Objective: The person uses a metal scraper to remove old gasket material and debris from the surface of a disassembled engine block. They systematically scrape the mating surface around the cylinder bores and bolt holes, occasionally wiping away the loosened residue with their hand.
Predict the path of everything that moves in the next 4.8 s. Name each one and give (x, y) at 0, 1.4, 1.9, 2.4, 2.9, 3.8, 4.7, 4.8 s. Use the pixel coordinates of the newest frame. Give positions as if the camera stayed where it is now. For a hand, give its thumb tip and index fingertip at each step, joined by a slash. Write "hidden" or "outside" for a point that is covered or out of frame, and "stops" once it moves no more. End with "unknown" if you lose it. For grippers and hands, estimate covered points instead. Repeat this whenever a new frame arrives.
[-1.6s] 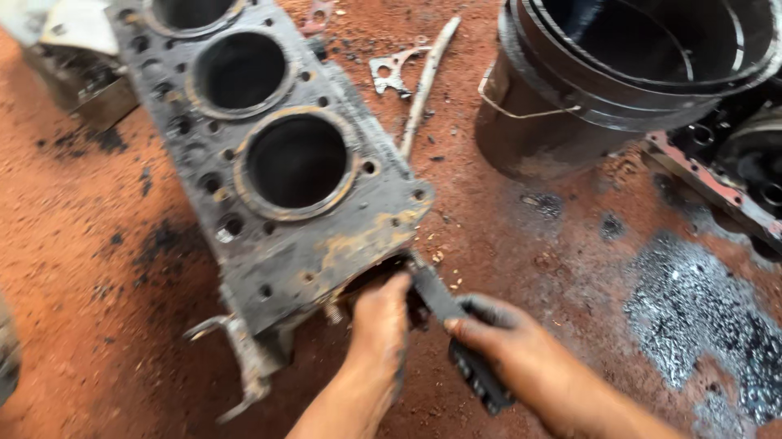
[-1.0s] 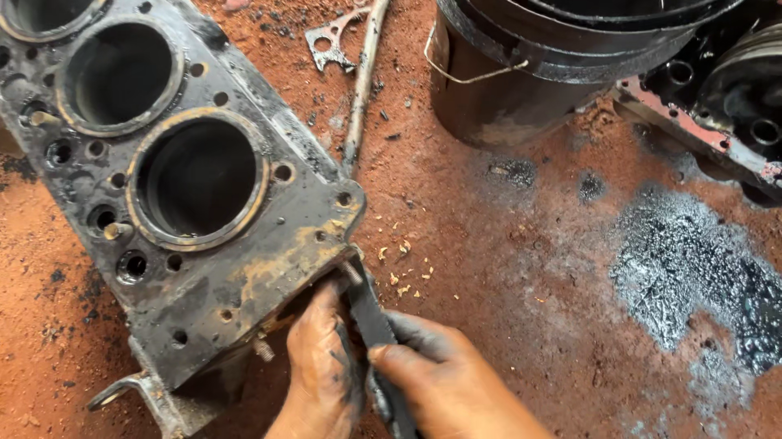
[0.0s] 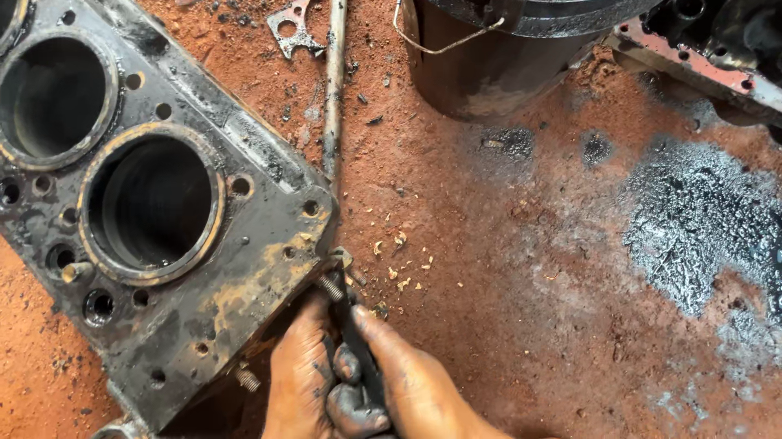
flat dark metal scraper: (364, 360) (351, 374) (344, 372) (349, 376) (346, 379) (372, 374) (377, 362) (381, 369)
left hand: (318, 294)/(349, 302) (303, 308)/(323, 317) (293, 308)/(315, 318) (298, 304)/(319, 319) (311, 303)/(331, 317) (325, 300)/(348, 321) (330, 295)/(350, 299) (330, 295)/(348, 301)
right hand: (361, 318)/(341, 362) (345, 321)/(338, 384) (338, 316)/(336, 380) (344, 321)/(340, 380) (343, 324)/(339, 388) (365, 315)/(359, 380) (372, 306)/(365, 368) (372, 307)/(368, 373)

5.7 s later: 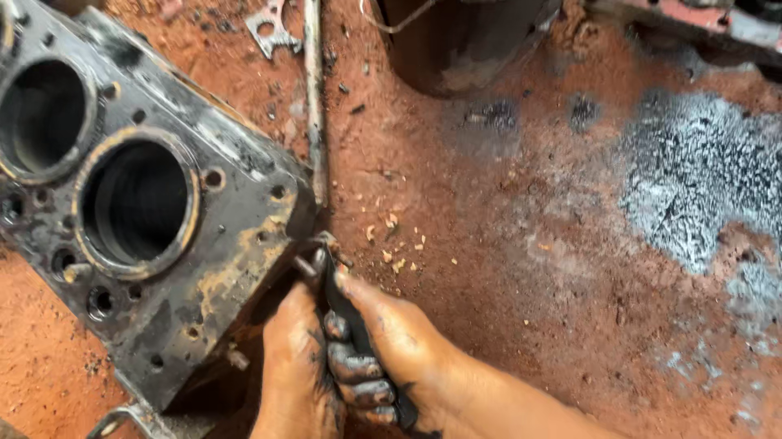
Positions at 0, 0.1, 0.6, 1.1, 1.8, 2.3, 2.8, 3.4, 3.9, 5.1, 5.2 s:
flat dark metal scraper: (359, 333) (364, 332) (388, 329) (394, 290) (430, 271) (408, 281) (358, 296) (377, 368) (302, 286) (303, 248) (283, 240)
left hand: (306, 275)/(328, 288) (307, 275)/(331, 292) (315, 271)/(334, 265) (299, 262)/(310, 251) (316, 254)/(328, 244) (360, 327)/(366, 330) (310, 354)/(291, 308) (280, 114)/(272, 96) (321, 117)/(311, 113) (300, 93)/(289, 102) (299, 89)/(288, 99)
right hand: (345, 274)/(340, 335) (348, 272)/(345, 334) (376, 289)/(385, 351) (394, 305)/(406, 318) (419, 291)/(428, 266) (402, 303)/(397, 267) (360, 313)/(349, 324) (375, 372)/(371, 359) (285, 296)/(293, 264) (289, 253)/(269, 265) (288, 252)/(266, 260)

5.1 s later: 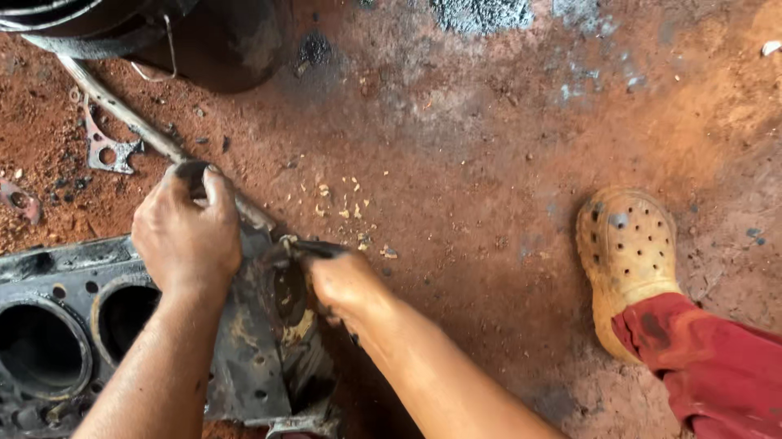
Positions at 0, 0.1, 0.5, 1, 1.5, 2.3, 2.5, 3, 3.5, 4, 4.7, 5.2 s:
flat dark metal scraper: (312, 252) (296, 260) (310, 257) (308, 262) (308, 254) (302, 251) (297, 270) (304, 257) (304, 261) (308, 244) (307, 258) (315, 250)
left hand: (207, 168)/(207, 180) (204, 166)/(205, 179) (216, 161)/(213, 176) (227, 158)/(215, 168) (212, 158)/(213, 177) (215, 162)/(212, 175) (219, 157)/(212, 166) (214, 158)/(209, 170) (213, 158)/(207, 179) (219, 159)/(213, 170) (218, 154)/(211, 163) (225, 154)/(222, 164)
right hand: (307, 263)/(305, 281) (306, 263)/(300, 281) (309, 261)/(303, 274) (304, 263)/(303, 255) (313, 264)/(304, 265) (306, 265)/(296, 261) (298, 268)/(297, 255) (301, 264)/(293, 254) (299, 256)/(291, 252) (301, 242)/(299, 246) (305, 252)/(293, 250) (310, 249)/(299, 248)

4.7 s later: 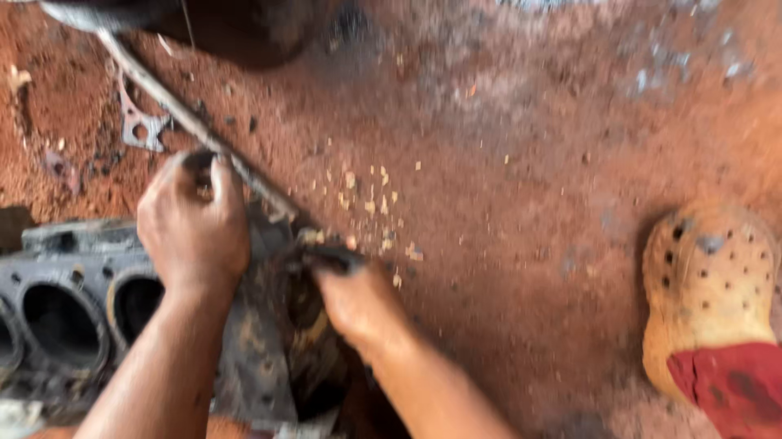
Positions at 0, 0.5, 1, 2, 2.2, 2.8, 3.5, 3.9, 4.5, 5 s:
flat dark metal scraper: (318, 260) (326, 253) (337, 259) (328, 234) (331, 226) (341, 223) (372, 220) (378, 283) (365, 316) (356, 351)
left hand: (220, 153)/(217, 159) (227, 153)/(228, 160) (219, 165)/(217, 172) (213, 162)/(215, 165) (205, 161)/(207, 165) (213, 168)/(202, 169) (351, 359)/(314, 344) (423, 366)/(391, 351) (358, 360)/(360, 345) (303, 387)/(299, 384)
right hand: (315, 254)/(305, 249) (320, 253)/(309, 250) (335, 248)/(326, 263) (318, 244)/(322, 236) (320, 234)/(324, 234) (326, 230)/(324, 224) (360, 234)/(367, 233) (363, 298)/(355, 279) (364, 339)/(345, 310) (363, 375)/(352, 344)

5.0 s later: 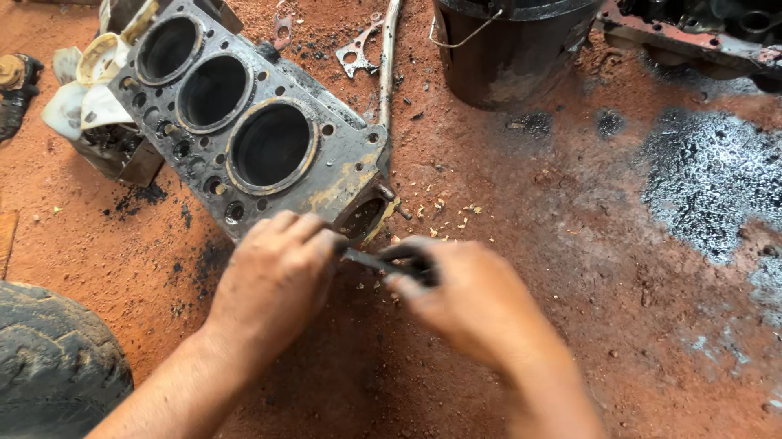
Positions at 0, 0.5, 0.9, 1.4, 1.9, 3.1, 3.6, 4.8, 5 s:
flat dark metal scraper: (391, 268) (402, 222) (402, 216) (406, 222) (408, 228) (408, 230) (398, 223) (404, 228) (414, 226)
left hand: (328, 256)/(326, 253) (308, 245)/(297, 217) (369, 224)/(381, 203) (394, 257)/(410, 243) (368, 226)/(394, 215) (368, 259)/(383, 242) (327, 259)/(354, 248) (339, 246)/(356, 240) (345, 243)/(364, 243)
right hand: (383, 285)/(389, 266) (435, 234)/(430, 217) (408, 220)/(402, 196) (429, 229)/(406, 209) (419, 241)/(410, 222) (450, 243)/(413, 220) (442, 233)/(405, 211) (431, 231)/(418, 223) (430, 232)/(426, 218)

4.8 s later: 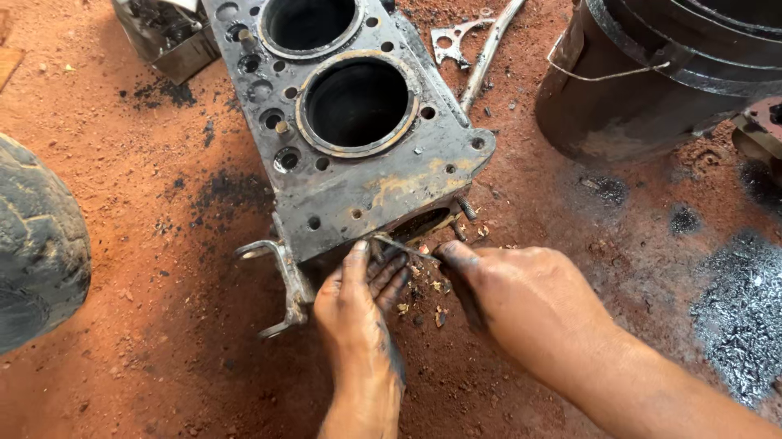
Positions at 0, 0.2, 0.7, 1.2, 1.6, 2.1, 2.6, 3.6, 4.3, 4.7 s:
flat dark metal scraper: (437, 261) (450, 264) (445, 260) (445, 243) (429, 245) hidden hidden (410, 276) (402, 283) (411, 286)
left hand: (355, 247)/(375, 248) (364, 247)/(382, 254) (365, 242)/(386, 244) (358, 258)/(379, 256) (390, 255)/(412, 243) (382, 252)/(416, 241) (391, 265)/(419, 255) (403, 286)/(392, 280) (389, 191)/(380, 165) (409, 251)/(423, 203)
right hand: (467, 279)/(453, 262) (467, 280)/(465, 261) (467, 283)/(464, 263) (479, 268)/(460, 237) (472, 260)/(460, 237) (454, 262)/(450, 254) (446, 267)/(443, 258) (417, 301)/(401, 306) (402, 274)/(392, 257) (408, 276)/(391, 263)

